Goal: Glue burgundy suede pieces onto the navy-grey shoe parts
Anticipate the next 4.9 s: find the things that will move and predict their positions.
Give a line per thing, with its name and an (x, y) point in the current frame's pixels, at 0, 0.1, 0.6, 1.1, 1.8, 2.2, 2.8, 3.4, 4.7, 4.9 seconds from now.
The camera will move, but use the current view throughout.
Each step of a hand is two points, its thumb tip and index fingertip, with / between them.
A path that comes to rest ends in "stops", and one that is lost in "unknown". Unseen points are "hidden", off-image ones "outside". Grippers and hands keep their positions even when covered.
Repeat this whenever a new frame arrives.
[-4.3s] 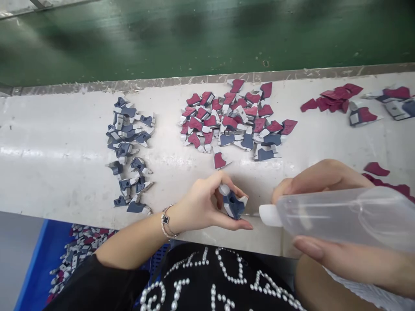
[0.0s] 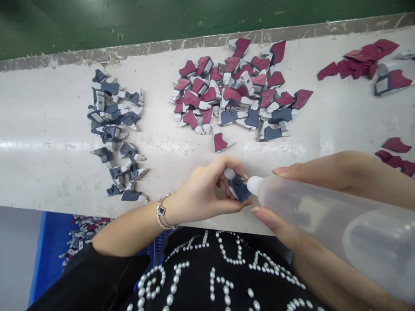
clear plastic glue bottle: hidden hidden hidden (397, 175) (267, 165) stops
navy-grey shoe part: (238, 186) (237, 185) (237, 183) (233, 193) (235, 197) (239, 197) (238, 187) (239, 187) (245, 207) (241, 205)
burgundy suede piece: hidden hidden hidden hidden (411, 142) (395, 143) (277, 222) (352, 120) (326, 220) (286, 235)
left hand: (248, 208)/(241, 178) (250, 209)/(241, 178) (251, 205)/(239, 175) (249, 227)/(235, 182) (245, 224)/(234, 188) (254, 227)/(242, 188) (252, 205)/(236, 187) (246, 199)/(234, 187) (268, 225)/(237, 203) (257, 219)/(235, 201)

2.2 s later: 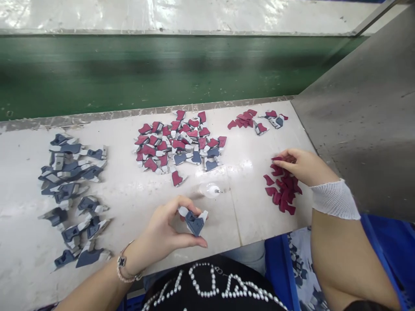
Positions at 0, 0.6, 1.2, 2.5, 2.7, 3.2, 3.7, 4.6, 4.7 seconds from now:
navy-grey shoe part: (194, 221) (193, 213) (194, 213) (200, 229) (199, 228) (196, 223) (199, 225) (199, 231) (199, 231)
burgundy suede piece: (277, 160) (214, 231) (244, 155) (244, 220) (221, 240) (202, 241) (204, 232) (203, 235) (202, 235)
left hand: (207, 243)/(195, 213) (204, 225)/(190, 213) (201, 222)/(190, 214) (217, 238)/(196, 228) (210, 236)/(195, 226) (206, 231)/(193, 225) (209, 234)/(198, 228) (212, 241)/(201, 233) (211, 242)/(200, 235)
right hand: (272, 159)/(275, 161) (212, 221)/(215, 228) (252, 151)/(256, 154) (241, 232)/(245, 221) (223, 245)/(213, 238) (204, 241)/(202, 240) (205, 229)/(211, 230) (205, 224)/(212, 233) (204, 224)/(212, 233)

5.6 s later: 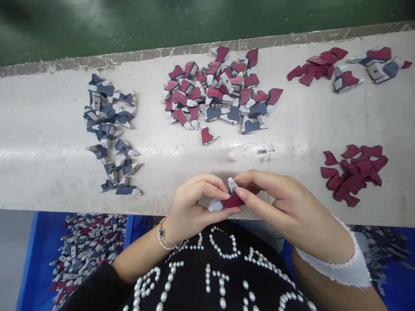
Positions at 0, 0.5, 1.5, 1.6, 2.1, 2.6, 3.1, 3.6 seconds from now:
navy-grey shoe part: (228, 197) (223, 196) (230, 198) (231, 198) (225, 203) (227, 201) (230, 204) (233, 219)
burgundy suede piece: (232, 201) (227, 198) (225, 205) (225, 207) hidden hidden hidden hidden
left hand: (240, 212)/(229, 200) (236, 211)/(220, 199) (233, 210)/(228, 202) (233, 212)/(226, 204) (229, 206)/(224, 195) (231, 207)/(227, 203) (235, 214)/(225, 208) (235, 219)/(219, 220)
right hand: (237, 188)/(234, 200) (238, 198)/(216, 181) (237, 203)/(224, 198) (238, 204)/(226, 199) (246, 205)/(221, 200) (238, 206)/(219, 198) (236, 209)/(218, 201) (242, 221)/(220, 204)

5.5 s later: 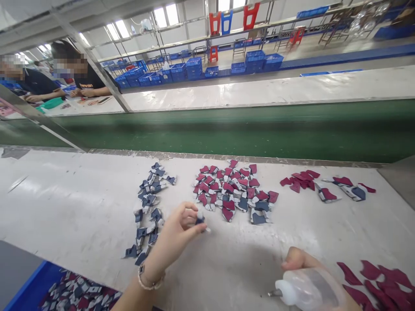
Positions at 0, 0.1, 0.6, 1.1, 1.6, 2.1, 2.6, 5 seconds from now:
clear plastic glue bottle: (311, 289) (313, 292) (316, 293) (272, 269) (267, 267) (265, 271) (264, 273) (322, 281)
navy-grey shoe part: (201, 221) (213, 237) (241, 268) (233, 260) (232, 259) (231, 259) (231, 260) (227, 275)
left hand: (205, 220)/(198, 210) (219, 233)/(211, 214) (257, 298)/(243, 252) (254, 286)/(233, 255) (253, 285)/(233, 255) (253, 287)/(234, 255) (250, 289)/(234, 258) outside/(224, 268)
right hand: outside/(280, 276) outside/(282, 280) (298, 309)/(286, 274) (249, 268)/(261, 269) (242, 269)/(254, 272) (241, 269)/(249, 272) (239, 271)/(246, 275) (306, 289)/(296, 253)

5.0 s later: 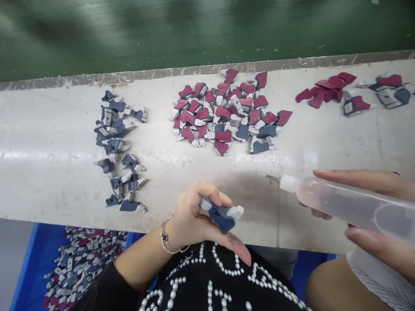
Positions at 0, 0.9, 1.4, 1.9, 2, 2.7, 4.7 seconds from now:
clear plastic glue bottle: (353, 207) (265, 175) stops
navy-grey shoe part: (222, 216) (226, 204) (231, 209) (231, 205) (229, 203) (224, 220) (230, 196)
left hand: (251, 279)/(217, 208) (254, 242)/(221, 196) (254, 232)/(227, 199) (246, 214)/(228, 199) (245, 213)/(227, 197) (245, 242)/(219, 213) (252, 229)/(230, 193)
right hand: (321, 213)/(312, 178) (274, 230)/(279, 228) (249, 233)/(248, 238) (244, 213)/(241, 226) (244, 212)/(238, 223) (249, 241)/(243, 245) (348, 179)/(345, 179)

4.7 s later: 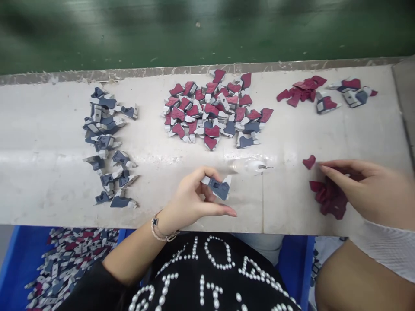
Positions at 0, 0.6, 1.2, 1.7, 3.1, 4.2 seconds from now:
navy-grey shoe part: (219, 187) (234, 186) (229, 187) (227, 185) (229, 195) (230, 196)
burgundy suede piece: hidden (274, 203) (233, 201) (232, 190) (233, 200) (233, 201)
left hand: (238, 215)/(219, 184) (232, 199)/(230, 184) (230, 201)/(220, 188) (235, 202)/(226, 187) (238, 214)/(229, 199) (237, 213)/(229, 201)
right hand: (322, 169)/(320, 169) (271, 201)/(270, 198) (239, 199)/(237, 206) (237, 190)/(241, 196) (237, 189)/(235, 198) (241, 201)/(229, 194)

